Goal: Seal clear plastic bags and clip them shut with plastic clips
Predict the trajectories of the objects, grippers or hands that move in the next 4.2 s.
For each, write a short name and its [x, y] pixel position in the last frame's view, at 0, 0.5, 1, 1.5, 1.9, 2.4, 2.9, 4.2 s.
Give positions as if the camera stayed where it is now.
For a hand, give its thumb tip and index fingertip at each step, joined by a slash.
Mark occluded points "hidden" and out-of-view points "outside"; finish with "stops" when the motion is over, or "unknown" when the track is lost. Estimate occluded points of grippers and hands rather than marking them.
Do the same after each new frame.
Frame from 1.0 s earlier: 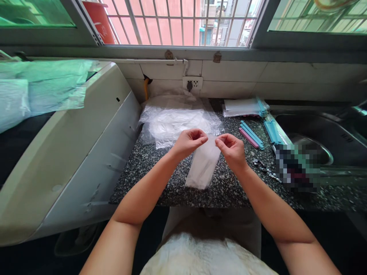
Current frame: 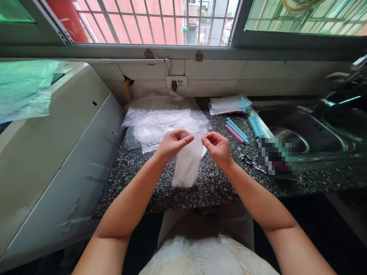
pink plastic sealing clip: [235, 134] [235, 134] [235, 134] [234, 134] [234, 134] [232, 128] [206, 132] [201, 140]
right hand: [201, 138]/[203, 142] [205, 134]/[207, 137] [206, 132]/[207, 135] [234, 132]/[236, 132] [233, 134]/[236, 133] [231, 128]/[232, 129] [209, 136]/[210, 136] [202, 143]/[203, 142]

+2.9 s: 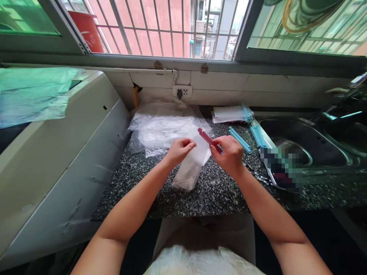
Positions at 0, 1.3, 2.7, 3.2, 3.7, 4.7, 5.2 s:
small clear plastic bag: [192, 163] [193, 171] [189, 174] stops
pink plastic sealing clip: [210, 141] [204, 148] [206, 153] [205, 153] [206, 152] stops
right hand: [212, 144]/[213, 145] [205, 151]/[206, 149] [204, 155]/[209, 158] [205, 155]/[210, 159] [205, 155]/[210, 159] [207, 155]/[210, 156] [209, 156]/[211, 154]

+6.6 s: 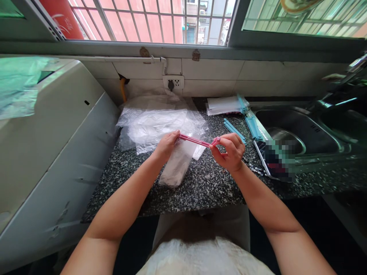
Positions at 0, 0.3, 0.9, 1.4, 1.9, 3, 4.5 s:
pink plastic sealing clip: [206, 144] [207, 143] [207, 139] [206, 135] [206, 135] [210, 142] [214, 137]
left hand: [181, 130]/[179, 139] [180, 129]/[177, 137] [176, 127]/[175, 135] [171, 126]/[172, 133] [172, 126]/[172, 133] [177, 127]/[175, 137] [184, 138]/[183, 138]
right hand: [211, 145]/[214, 143] [212, 144]/[216, 143] [218, 139]/[221, 139] [221, 137]/[222, 138] [222, 137]/[222, 137] [205, 144]/[207, 141] [210, 139]/[212, 137]

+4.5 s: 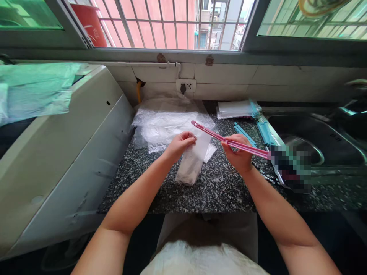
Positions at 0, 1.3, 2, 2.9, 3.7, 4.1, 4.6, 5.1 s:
small clear plastic bag: [193, 157] [195, 158] [195, 161] [199, 163] [200, 163] [201, 162] [197, 157] [196, 157]
pink plastic sealing clip: [226, 141] [218, 143] [214, 145] [217, 145] [219, 145] [219, 146] [215, 142] [210, 141]
left hand: [196, 140]/[194, 140] [200, 141]/[199, 139] [201, 140]/[197, 141] [204, 141]/[202, 143] [204, 142]/[201, 143] [206, 142]/[202, 144] [199, 137]/[194, 140] [199, 136]/[193, 140]
right hand: [222, 142]/[224, 141] [216, 145]/[217, 144] [212, 146]/[213, 144] [213, 143]/[215, 145] [215, 142]/[216, 145] [216, 141]/[217, 144] [215, 145]/[216, 140] [219, 144]/[214, 140]

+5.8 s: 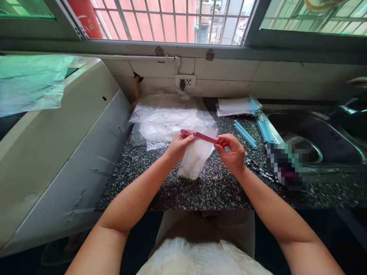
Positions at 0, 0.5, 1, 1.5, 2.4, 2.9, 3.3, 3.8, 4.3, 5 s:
small clear plastic bag: [196, 154] [193, 154] [193, 155] [195, 157] [198, 160] [200, 158] [200, 157] [190, 155] [190, 158] [191, 159]
pink plastic sealing clip: [202, 137] [201, 138] [203, 141] [204, 142] [205, 144] [207, 142] [207, 139] [203, 143] stops
left hand: [200, 135]/[195, 137] [200, 136]/[195, 137] [202, 138]/[197, 140] [205, 143]/[199, 142] [202, 145]/[202, 145] [206, 145]/[204, 144] [206, 141]/[201, 142] [200, 136]/[195, 140] [204, 142]/[199, 146] [205, 141]/[200, 144]
right hand: [215, 144]/[215, 139] [212, 145]/[213, 138] [213, 146]/[213, 140] [215, 141]/[215, 141] [217, 138]/[218, 140] [219, 136]/[221, 139] [218, 137]/[220, 139] [210, 145]/[210, 141] [202, 153]/[202, 152] [204, 150]/[203, 150]

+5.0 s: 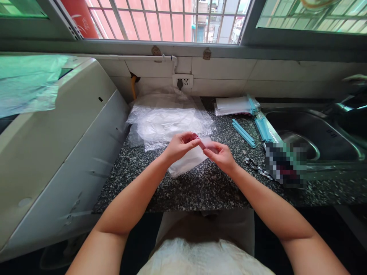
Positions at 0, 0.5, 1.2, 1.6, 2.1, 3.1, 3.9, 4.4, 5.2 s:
small clear plastic bag: [189, 159] [188, 159] [187, 157] [187, 156] [187, 156] [201, 159] [205, 154] [207, 152] [214, 146]
pink plastic sealing clip: [202, 145] [202, 145] [201, 142] [200, 143] [200, 144] [206, 139] [212, 135] [216, 132] [223, 127]
left hand: [202, 141]/[198, 144] [203, 141]/[199, 145] [201, 139]/[197, 143] [201, 139]/[195, 143] [201, 139]/[196, 143] [207, 147]/[200, 151] [207, 155]/[198, 158] [206, 156]/[199, 161] [206, 159]/[195, 167]
right hand: [202, 150]/[201, 150] [202, 150]/[201, 150] [201, 151]/[202, 152] [201, 150]/[202, 152] [201, 150]/[204, 154] [212, 141]/[214, 145] [218, 137]/[219, 143] [221, 134]/[220, 138] [228, 130]/[228, 134]

